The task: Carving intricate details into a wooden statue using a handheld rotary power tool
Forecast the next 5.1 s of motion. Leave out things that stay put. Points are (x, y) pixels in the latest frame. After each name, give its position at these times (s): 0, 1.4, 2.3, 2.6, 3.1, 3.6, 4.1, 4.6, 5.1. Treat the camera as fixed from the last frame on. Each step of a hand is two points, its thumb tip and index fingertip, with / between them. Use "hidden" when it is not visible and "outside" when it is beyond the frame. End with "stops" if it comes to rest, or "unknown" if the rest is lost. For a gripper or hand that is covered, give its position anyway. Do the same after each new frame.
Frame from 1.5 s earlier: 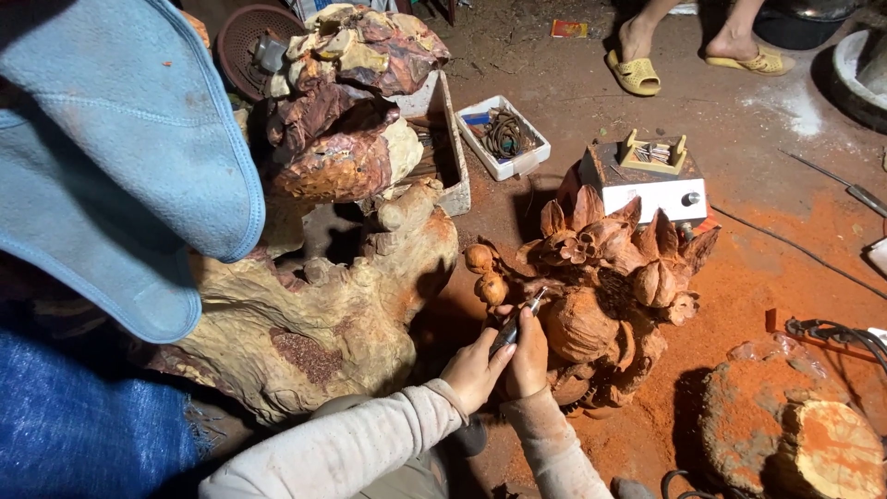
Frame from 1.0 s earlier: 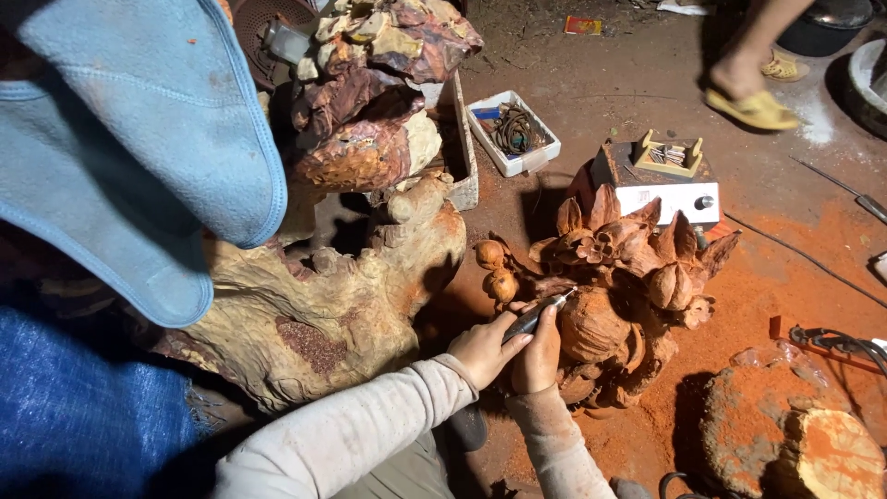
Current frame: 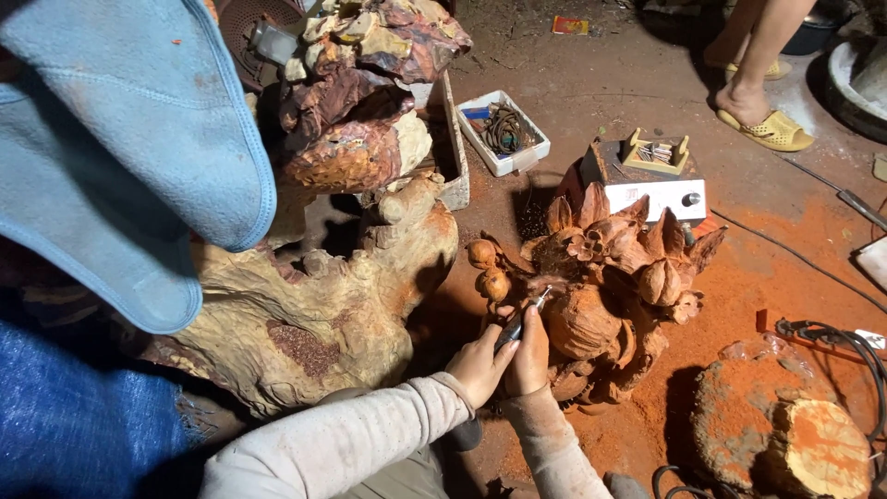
black and silver rotary carving tool: (511, 330) (501, 335) (496, 335) (496, 335) (491, 335) (499, 335) (501, 336) (498, 336) (505, 334)
left hand: (516, 344)/(506, 340) (503, 348)/(491, 342) (499, 346)/(485, 340) (500, 347)/(488, 343) (495, 349)/(481, 342) (504, 349)/(491, 345) stops
right hand: (536, 308)/(508, 315) (520, 311)/(496, 310) (517, 314)/(497, 315) (514, 311)/(497, 320) (508, 309)/(496, 327) (519, 313)/(497, 321) (523, 312)/(497, 315) stops

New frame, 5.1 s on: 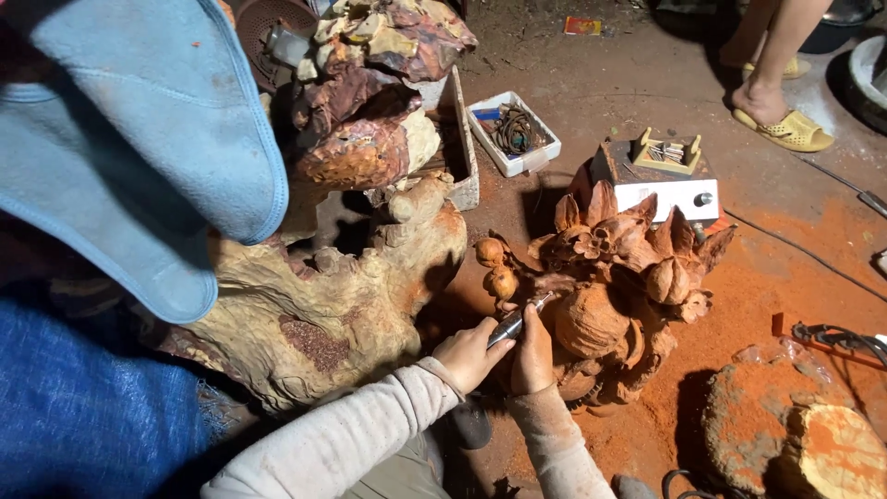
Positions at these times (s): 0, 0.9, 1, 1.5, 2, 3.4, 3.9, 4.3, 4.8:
right hand: (530, 303)/(506, 305) (514, 302)/(493, 302) (515, 302)/(495, 299) (512, 303)/(497, 298) (519, 307)/(504, 314) (524, 305)/(515, 309) (531, 309)/(513, 310) (532, 308)/(508, 307) (539, 304)/(507, 306)

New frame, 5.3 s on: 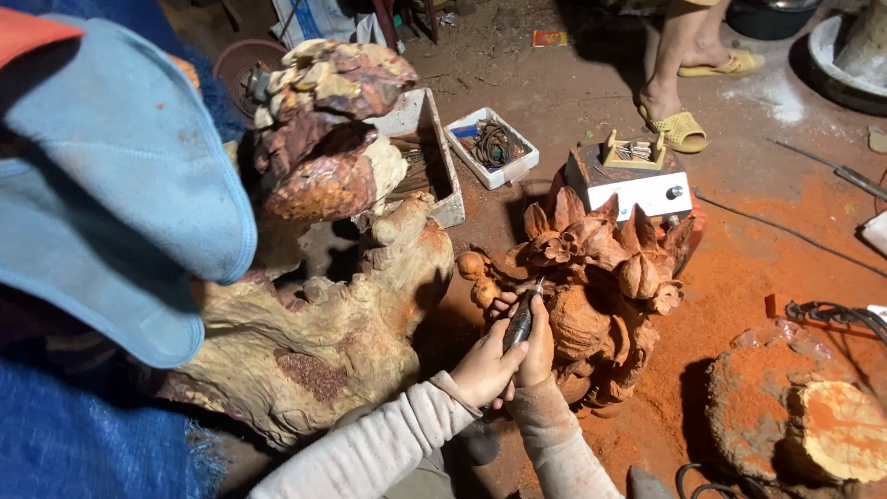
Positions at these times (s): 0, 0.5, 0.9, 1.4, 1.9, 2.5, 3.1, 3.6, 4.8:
left hand: (519, 343)/(513, 334) (525, 349)/(520, 321) (528, 343)/(524, 322) (526, 337)/(525, 320) (529, 329)/(528, 316) (525, 334)/(521, 311) (523, 333)/(520, 325) (521, 329)/(520, 326) (521, 336)/(511, 321)
right hand: (538, 297)/(511, 308) (539, 298)/(507, 293) (539, 294)/(501, 293) (543, 288)/(510, 297) (543, 283)/(509, 294) (538, 285)/(515, 301) (528, 288)/(512, 306) (527, 286)/(508, 301) (530, 289)/(513, 298)

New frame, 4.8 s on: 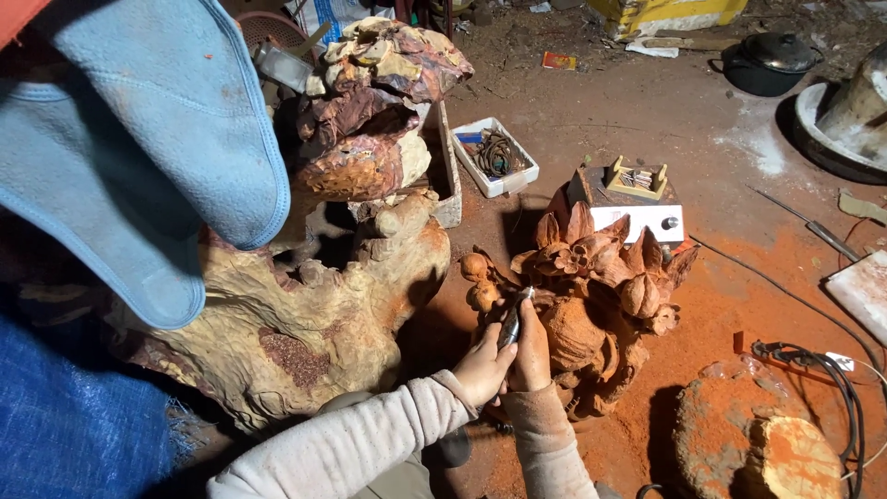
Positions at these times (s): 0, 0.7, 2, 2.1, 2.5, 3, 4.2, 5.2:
black and silver rotary carving tool: (509, 328) (512, 329) (517, 326) (516, 324) (517, 319) (517, 320) (541, 316) (519, 322)
left hand: (512, 347)/(502, 331) (514, 349)/(505, 332) (522, 340)/(515, 329) (522, 335)/(515, 326) (523, 327)/(518, 320) (526, 324)/(519, 320) (531, 331)/(532, 308) (517, 333)/(530, 306)
right hand: (526, 302)/(508, 309) (534, 306)/(509, 312) (544, 312)/(513, 319) (542, 308)/(513, 315) (551, 308)/(521, 311) (552, 307)/(521, 309) (558, 310)/(526, 307) (546, 312)/(521, 306)

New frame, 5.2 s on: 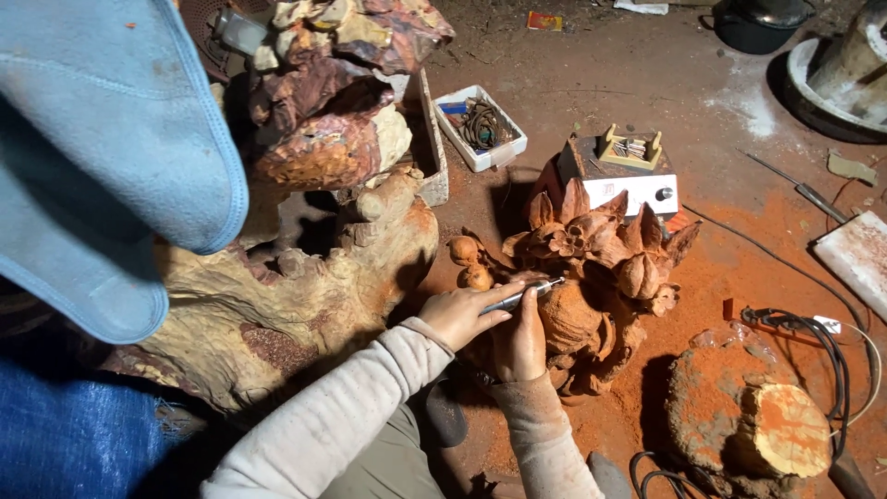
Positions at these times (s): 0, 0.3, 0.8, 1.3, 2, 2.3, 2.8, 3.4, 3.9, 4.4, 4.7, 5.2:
black and silver rotary carving tool: (507, 301) (504, 303) (501, 304) (493, 308) (521, 303) (536, 297) (539, 294) (543, 296) (544, 290) (545, 306) (550, 311) (551, 300)
left hand: (505, 313)/(519, 285) (502, 316)/(516, 287) (500, 316)/(513, 288) (492, 320)/(504, 291) (521, 317)/(534, 284) (533, 316)/(545, 283) (525, 317)/(534, 284) (532, 320)/(545, 287) (530, 312)/(541, 280) (544, 328)/(549, 291) (548, 335)/(555, 292) (541, 323)/(548, 284)
right hand: (535, 290)/(510, 284) (532, 290)/(508, 284) (529, 291)/(508, 286) (520, 292)/(498, 288) (536, 291)/(510, 296) (548, 286)/(521, 289) (537, 294)/(511, 290) (548, 293)/(519, 291) (545, 291)/(520, 288) (560, 294)/(527, 302) (568, 300)/(533, 309) (563, 280)/(534, 299)

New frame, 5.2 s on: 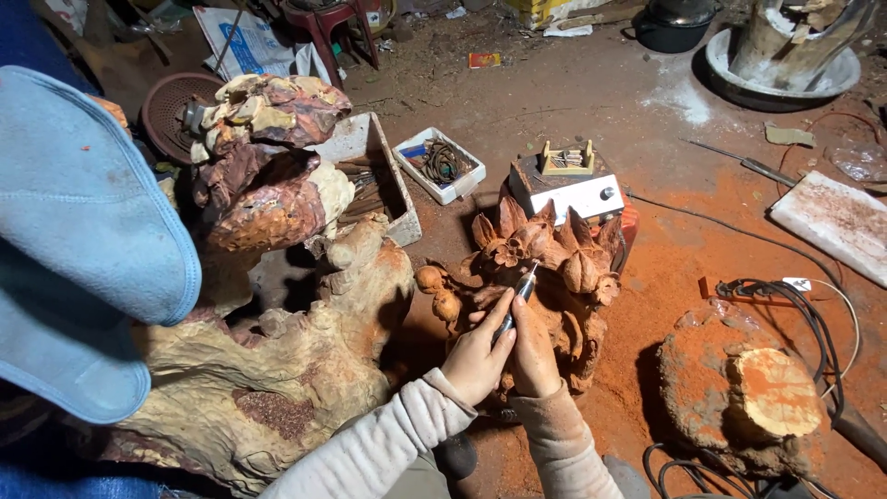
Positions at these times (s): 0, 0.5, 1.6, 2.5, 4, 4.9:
black and silver rotary carving tool: (511, 309) (506, 313) (505, 309) (518, 323) (560, 329) (560, 329)
left hand: (508, 333)/(510, 294) (503, 335)/(506, 297) (505, 335)/(509, 290) (523, 342)/(509, 301) (572, 348)/(539, 311) (570, 346)/(540, 305)
right hand: (515, 288)/(494, 311) (513, 296)/(494, 316) (506, 290)/(488, 310) (518, 301)/(508, 302) (546, 299)/(545, 316) (544, 298)/(544, 314)

